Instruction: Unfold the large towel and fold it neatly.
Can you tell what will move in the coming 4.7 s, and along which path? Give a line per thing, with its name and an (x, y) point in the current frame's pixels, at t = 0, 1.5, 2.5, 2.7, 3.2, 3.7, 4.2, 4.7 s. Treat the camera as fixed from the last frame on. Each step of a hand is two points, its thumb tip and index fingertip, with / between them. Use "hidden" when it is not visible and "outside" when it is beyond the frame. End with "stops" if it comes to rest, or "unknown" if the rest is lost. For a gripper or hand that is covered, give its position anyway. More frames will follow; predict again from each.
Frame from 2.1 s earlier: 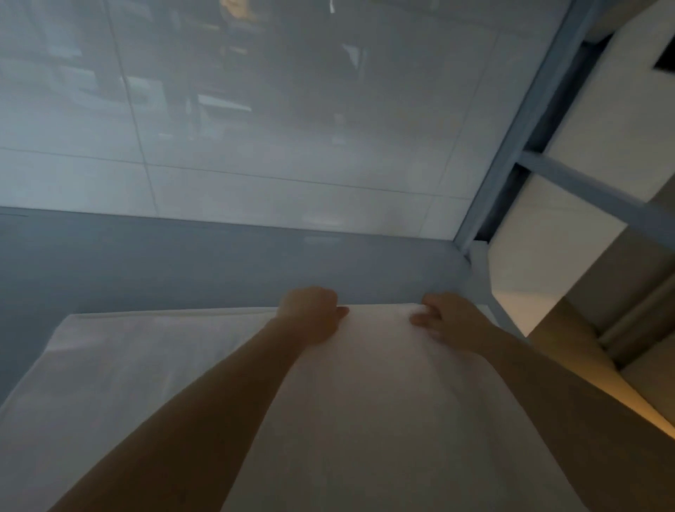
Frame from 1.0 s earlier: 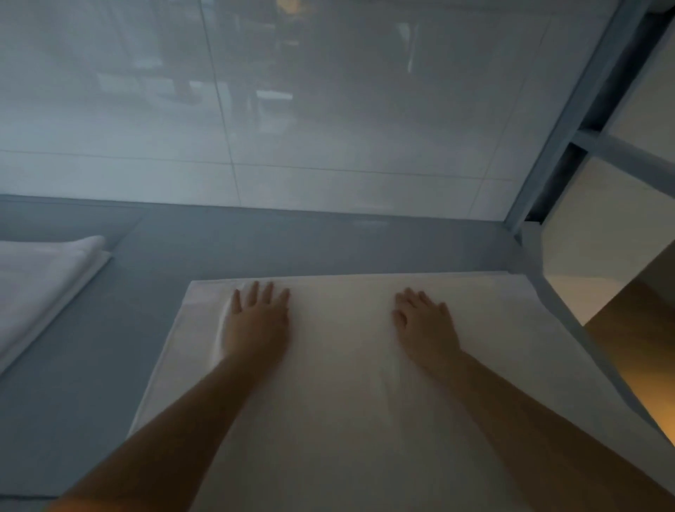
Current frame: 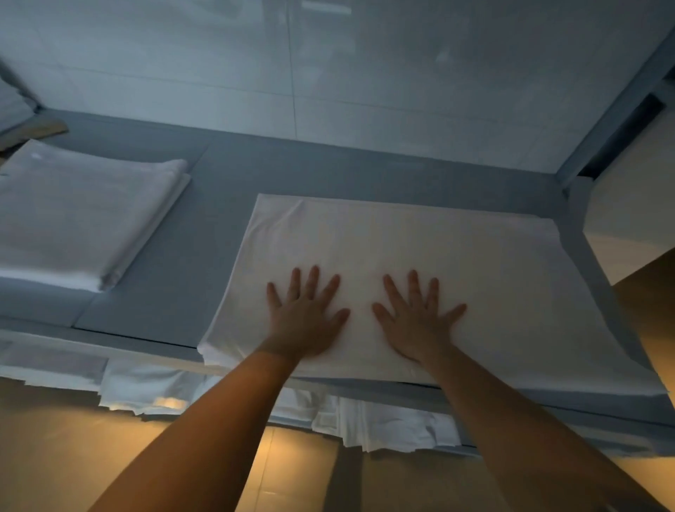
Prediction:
large white towel with stitched hem: (406, 287) (403, 262) (435, 274) (434, 284) (428, 306) (413, 297) (425, 273) (433, 271)
left hand: (346, 306)/(335, 271) (452, 320)/(429, 287) (407, 333)/(409, 297) (393, 307)/(395, 280) (400, 320)/(382, 287) (374, 315)/(381, 284) (389, 270)/(394, 249) (358, 319)/(353, 288)
right hand: (376, 301)/(388, 275) (485, 317)/(487, 289) (461, 326)/(452, 287) (451, 328)/(452, 292) (426, 338)/(432, 303) (429, 327)/(435, 291) (437, 290)/(451, 266) (489, 333)/(495, 306)

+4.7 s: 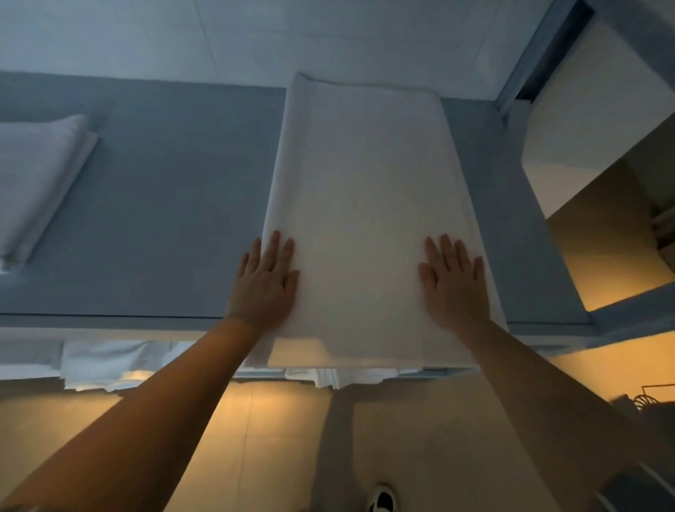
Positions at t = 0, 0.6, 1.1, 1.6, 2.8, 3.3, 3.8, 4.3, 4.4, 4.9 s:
large white towel with stitched hem: (367, 211) (373, 216) (376, 212) (380, 235) (429, 381) (433, 424) outside (440, 448) (406, 379) (367, 314)
left hand: (295, 268)/(288, 238) (350, 321)/(328, 270) (290, 338)/(308, 295) (249, 391)/(282, 364) outside outside unknown
right hand: (424, 265)/(430, 239) (393, 295)/(404, 261) (445, 345)/(434, 293) (523, 402)/(487, 359) (475, 499)/(465, 459) outside/(599, 511) outside (637, 302)/(660, 297) (539, 248)/(575, 246) (415, 234)/(421, 227)

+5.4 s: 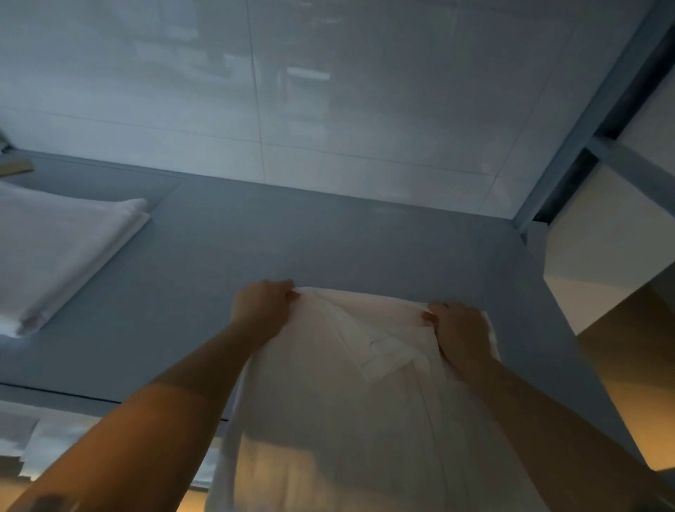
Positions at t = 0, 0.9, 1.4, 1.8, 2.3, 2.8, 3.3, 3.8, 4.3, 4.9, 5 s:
large white towel with stitched hem: (364, 401) (379, 355) (371, 342) (375, 338) (374, 341) (354, 322) (376, 309) (369, 312) (378, 308) stops
left hand: (291, 289)/(287, 293) (334, 305)/(330, 272) (320, 282)/(327, 284) (317, 358)/(302, 320) (302, 357)/(295, 323) (318, 359)/(296, 325) (382, 381)/(351, 356) (378, 403)/(355, 352) (389, 394)/(400, 354) (299, 400)/(311, 353) (315, 403)/(318, 351)
right hand: (429, 310)/(436, 312) (334, 333)/(328, 327) (409, 288)/(417, 270) (338, 354)/(342, 318) (366, 375)/(370, 338) (427, 321)/(439, 300) (400, 362)/(405, 334) (396, 394)/(403, 346) (440, 404)/(425, 384) (443, 407)/(411, 368) (433, 421)/(406, 368)

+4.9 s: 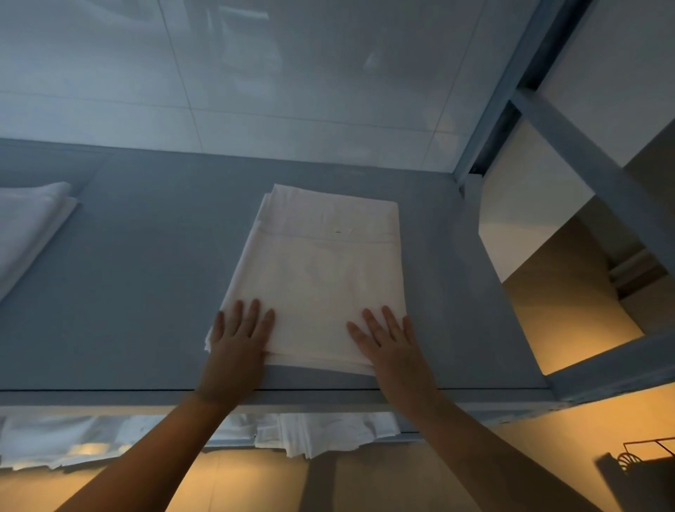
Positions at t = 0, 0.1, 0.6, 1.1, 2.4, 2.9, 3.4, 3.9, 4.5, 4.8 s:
large white towel with stitched hem: (319, 274) (319, 276) (303, 295) (276, 301) (168, 295) (163, 306) (144, 341) (53, 287) outside outside
left hand: (257, 363)/(265, 321) (269, 364)/(270, 319) (291, 333)/(250, 313) (234, 325)/(214, 292) (83, 292)/(94, 270) (75, 311)/(84, 283) (30, 337)/(56, 312) outside outside outside
right hand: (382, 351)/(355, 323) (375, 364)/(351, 323) (315, 412)/(296, 375) (332, 300)/(338, 265) (201, 293)/(231, 264) (217, 317)/(256, 294) (219, 346)/(242, 321) (146, 289)/(168, 262) outside outside

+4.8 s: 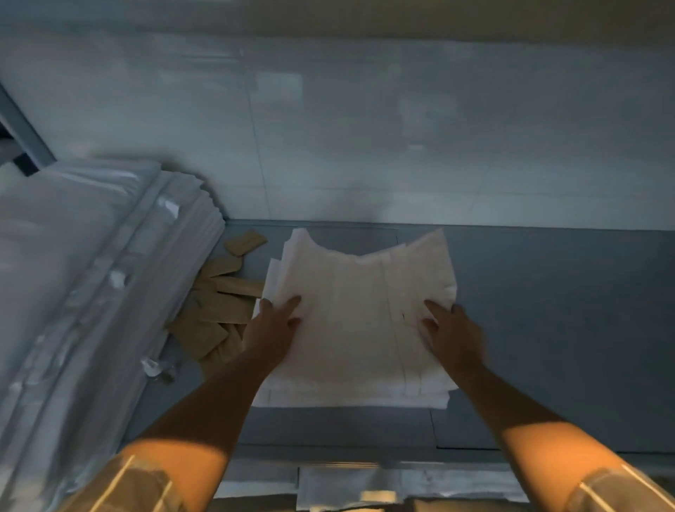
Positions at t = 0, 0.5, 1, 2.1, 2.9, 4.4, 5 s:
large white towel with stitched hem: (361, 322) (347, 331) (366, 335) (493, 369) (484, 364) (477, 365) (473, 369)
folded white towel: (348, 400) hidden hidden (386, 381) (378, 387) (498, 462) (496, 464)
left hand: (297, 314)/(296, 293) (276, 323)/(277, 305) (306, 341)/(293, 313) (459, 374)/(452, 341) (451, 379)/(431, 344) (412, 366)/(376, 329) (416, 374)/(372, 329)
right hand: (426, 317)/(427, 301) (408, 333)/(414, 317) (390, 347)/(393, 318) (471, 371)/(457, 342) (470, 380)/(458, 350) (527, 358)/(556, 329) (526, 365)/(549, 332)

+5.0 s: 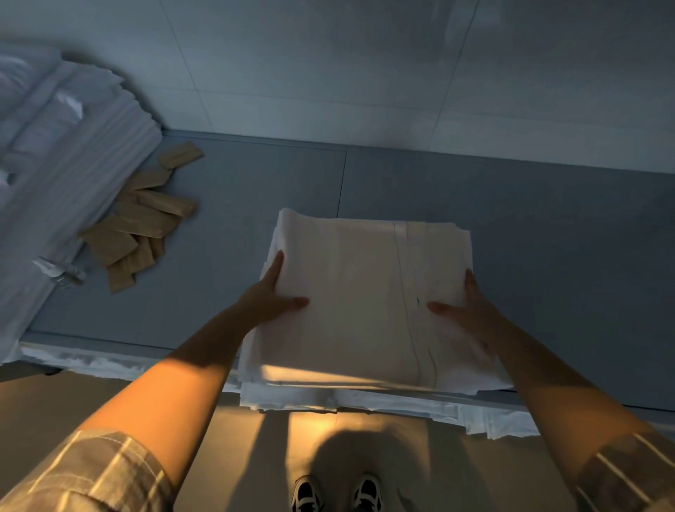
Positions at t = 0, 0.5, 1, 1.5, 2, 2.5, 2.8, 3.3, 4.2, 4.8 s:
large white towel with stitched hem: (371, 301) (373, 302) (363, 303) (373, 308) (360, 308) (356, 303) (350, 299) (352, 298) (355, 303) (360, 319)
folded white towel: (364, 386) (368, 388) (357, 389) (266, 269) (258, 281) (256, 274) (319, 384) (329, 385) (350, 388) (346, 409)
left hand: (306, 299)/(276, 253) (287, 298)/(262, 293) (274, 296)/(247, 294) (280, 323)/(268, 298) (283, 315)/(263, 301) (275, 305)/(264, 307) (264, 306)/(244, 301) (277, 303)/(248, 273) (288, 298)/(263, 253) (290, 320)/(271, 264)
right hand: (426, 301)/(468, 272) (432, 300)/(477, 293) (436, 302)/(473, 282) (313, 296)/(304, 253) (304, 276)/(267, 263) (282, 272)/(269, 267) (272, 278)/(241, 238) (325, 251)/(335, 228) (408, 303)/(460, 279) (422, 328)/(464, 289)

